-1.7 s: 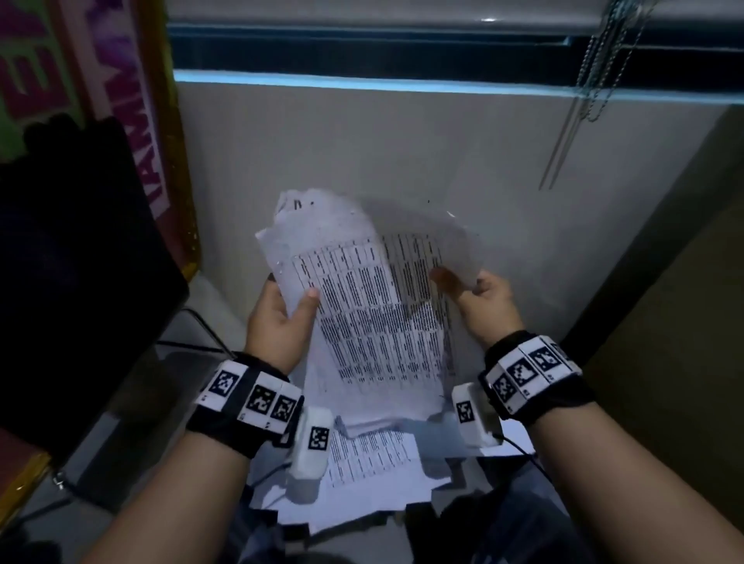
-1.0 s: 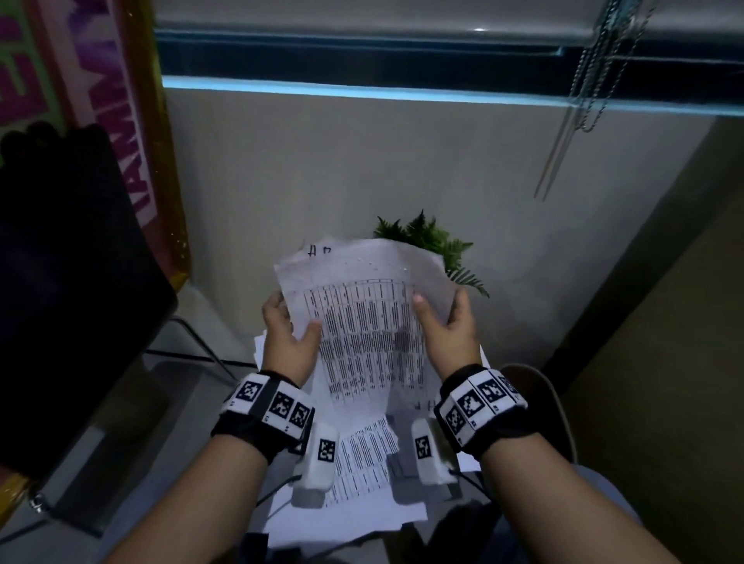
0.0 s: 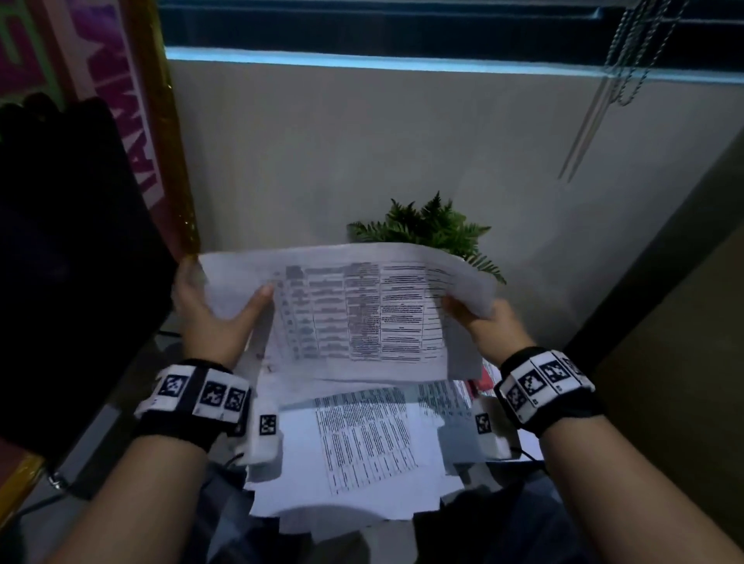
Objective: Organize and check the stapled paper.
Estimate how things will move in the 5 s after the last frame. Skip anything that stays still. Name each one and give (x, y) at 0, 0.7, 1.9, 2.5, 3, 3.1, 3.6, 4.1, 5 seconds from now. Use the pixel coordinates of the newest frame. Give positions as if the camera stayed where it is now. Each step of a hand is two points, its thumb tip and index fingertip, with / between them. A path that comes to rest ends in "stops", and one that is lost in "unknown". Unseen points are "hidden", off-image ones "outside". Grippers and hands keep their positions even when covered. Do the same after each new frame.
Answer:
red stapler: (482, 378) (482, 378) (482, 378) (482, 378) (482, 378) (482, 378) (464, 350) (481, 299) (455, 313)
set of printed sheets marked HR: (349, 314) (364, 333) (365, 335) (360, 336) (349, 384) (351, 385) (361, 392) (364, 388) (340, 393)
left hand: (265, 276)/(205, 258) (287, 341)/(262, 325) (274, 334)/(276, 310) (274, 339)/(259, 318) (370, 324)/(372, 294) (379, 323)/(388, 306) (376, 333)/(380, 318) (379, 330)/(385, 325) (391, 341)/(390, 310)
right hand: (443, 300)/(441, 301) (436, 315)/(446, 321) (452, 317)/(467, 294) (436, 316)/(448, 309) (404, 342)/(408, 339) (402, 343)/(403, 340) (447, 364)/(478, 356) (472, 302)/(486, 304) (459, 283)/(450, 297)

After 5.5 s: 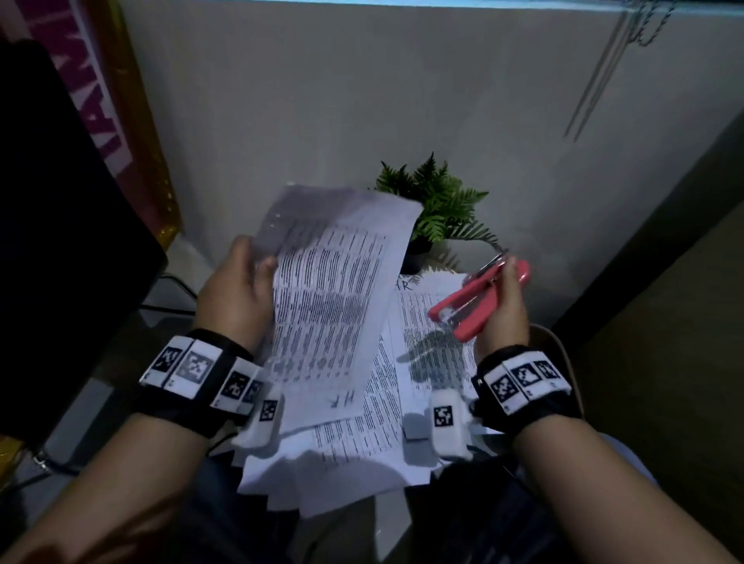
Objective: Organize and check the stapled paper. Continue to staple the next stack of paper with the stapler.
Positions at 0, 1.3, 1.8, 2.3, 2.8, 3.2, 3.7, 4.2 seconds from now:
red stapler: (479, 298) (480, 337) (403, 325) (422, 339) (432, 297) (378, 300) (354, 280) (342, 273)
set of printed sheets marked HR: (329, 302) (450, 332) stops
set of printed sheets marked HR: (360, 436) (360, 436) (328, 365) (318, 356) (377, 378) (356, 387) (365, 411) (365, 411)
left hand: (273, 255)/(263, 255) (302, 339)/(274, 330) (288, 282)/(281, 278) (277, 257)/(249, 239) (326, 327)/(298, 349) (325, 333)/(308, 286) (350, 340)/(350, 314) (351, 341)/(354, 313)
right hand: (507, 259)/(474, 271) (478, 321)/(494, 349) (404, 307)/(413, 313) (420, 268)/(413, 290) (427, 263)/(434, 290) (382, 316)/(406, 302) (373, 327)/(379, 311) (361, 312)/(372, 302)

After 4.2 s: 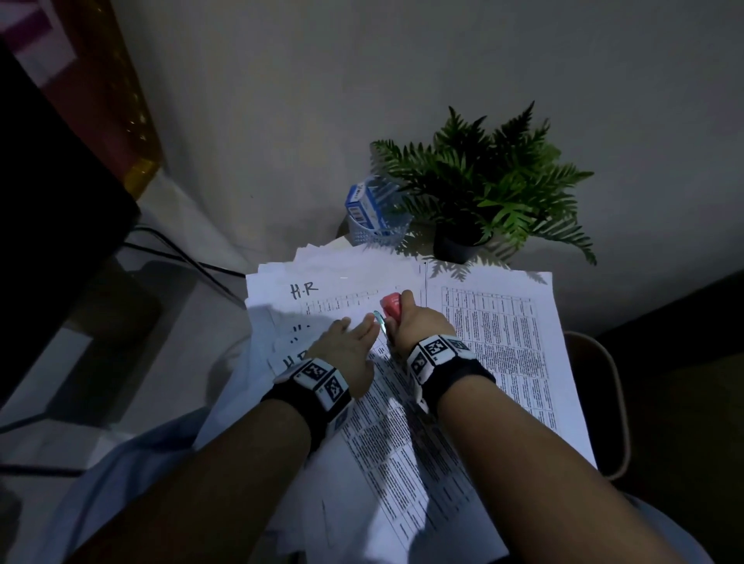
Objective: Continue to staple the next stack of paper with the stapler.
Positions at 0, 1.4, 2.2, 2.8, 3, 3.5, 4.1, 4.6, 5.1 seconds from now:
red stapler: (392, 310) (368, 332) (366, 332) (362, 326) (365, 326) (430, 341) (505, 352) stops
set of printed sheets marked HR: (389, 448) (389, 448) (389, 448) (389, 448) (389, 448) (389, 448) (382, 449) (401, 500) (419, 507)
left hand: (373, 355)/(380, 315) (343, 370)/(346, 326) (343, 366)/(350, 334) (343, 369)/(350, 333) (344, 369)/(351, 332) (337, 352)/(325, 311) (324, 369)/(339, 351) (356, 410)/(380, 403) (388, 384)/(376, 388)
right hand: (389, 315)/(403, 301) (363, 339)/(378, 325) (365, 336)/(378, 323) (359, 333)/(374, 319) (360, 332)/(376, 319) (423, 347)/(440, 333) (401, 354)/(399, 356) (393, 397)/(393, 403) (404, 387)/(406, 405)

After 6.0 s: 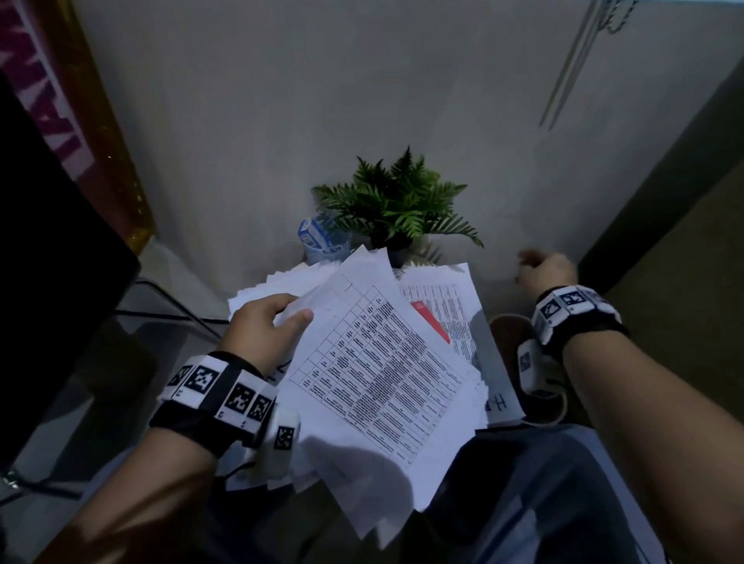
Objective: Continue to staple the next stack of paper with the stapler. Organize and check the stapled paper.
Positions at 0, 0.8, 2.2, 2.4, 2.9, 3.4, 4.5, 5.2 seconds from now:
set of printed sheets marked HR: (378, 378) (336, 402) (361, 393) (381, 374) (374, 362) (314, 322) (326, 301) (321, 326)
left hand: (307, 309)/(312, 312) (298, 319)/(306, 319) (321, 303)/(325, 309) (314, 287)/(316, 291) (326, 271)/(321, 286) (243, 257)/(217, 237) (278, 281)/(291, 259) (236, 329)/(213, 311)
right hand: (521, 270)/(515, 261) (355, 289)/(368, 281) (442, 269)/(442, 274) (530, 272)/(532, 280) (425, 292)/(430, 258) (396, 262)/(393, 252) (380, 246)/(381, 210) (416, 312)/(422, 307)

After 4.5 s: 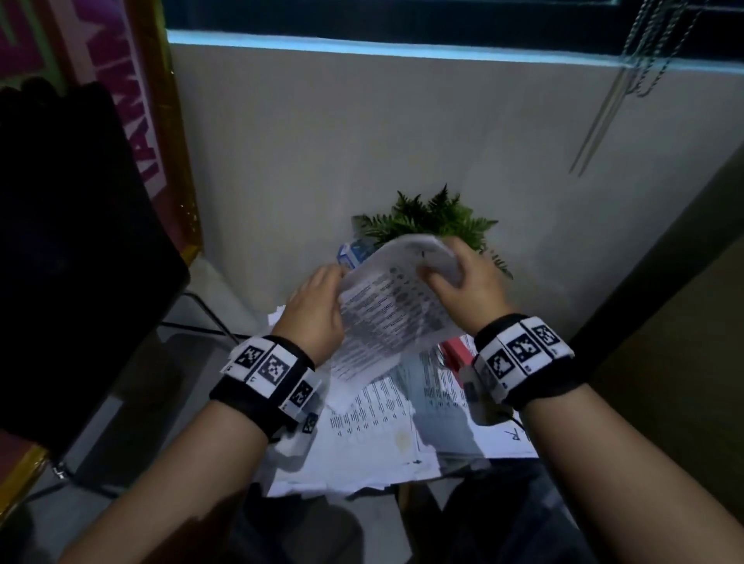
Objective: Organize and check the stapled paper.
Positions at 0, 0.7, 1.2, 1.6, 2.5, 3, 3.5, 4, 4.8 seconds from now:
red stapler: (453, 355) (453, 355) (453, 355) (453, 355) (491, 281) (432, 290) (463, 281) (445, 340) (504, 369)
set of printed sheets marked HR: (386, 316) (366, 345) (348, 374) (343, 389) (339, 387) (332, 404) (333, 390) (358, 287) (470, 370)
left hand: (331, 298)/(344, 279) (282, 341)/(261, 324) (336, 293)/(321, 268) (369, 320)/(376, 305) (376, 324)/(387, 313) (390, 333)/(402, 319) (370, 321)/(369, 318) (287, 249)/(281, 242) (338, 371)/(288, 356)
right hand: (427, 271)/(429, 239) (452, 336)/(456, 332) (421, 344)/(420, 334) (425, 341)/(425, 334) (488, 252)/(480, 261) (418, 272)/(427, 267) (453, 256)/(453, 264) (439, 299)/(423, 321) (490, 340)/(496, 358)

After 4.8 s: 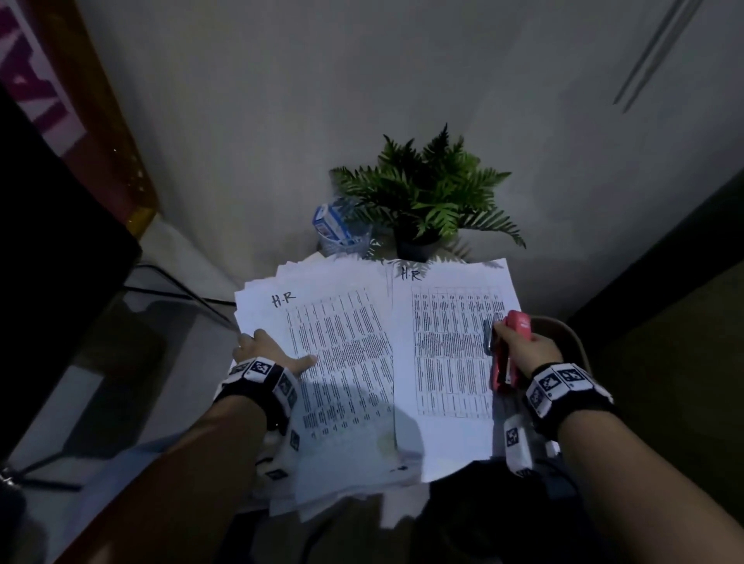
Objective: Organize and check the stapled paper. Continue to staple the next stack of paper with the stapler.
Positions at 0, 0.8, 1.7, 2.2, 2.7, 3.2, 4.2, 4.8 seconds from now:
red stapler: (508, 350) (409, 355) (458, 332) (398, 338) (397, 328) (396, 325) (399, 323) (369, 330)
set of printed sheets with yellow stain: (339, 366) (310, 365) (381, 414) (381, 425) (374, 428) stops
left hand: (317, 358)/(259, 340) (239, 325)/(239, 302) (323, 377)/(298, 342) (360, 368)/(356, 329) (354, 363)/(373, 327) (348, 371)/(364, 342) (352, 355)/(369, 326) (333, 373)/(351, 341)
right hand: (494, 322)/(500, 341) (389, 327)/(402, 318) (432, 288)/(441, 323) (395, 338)/(409, 334) (400, 345)/(413, 330) (396, 331)/(409, 327) (392, 324)/(410, 326) (365, 334)/(384, 332)

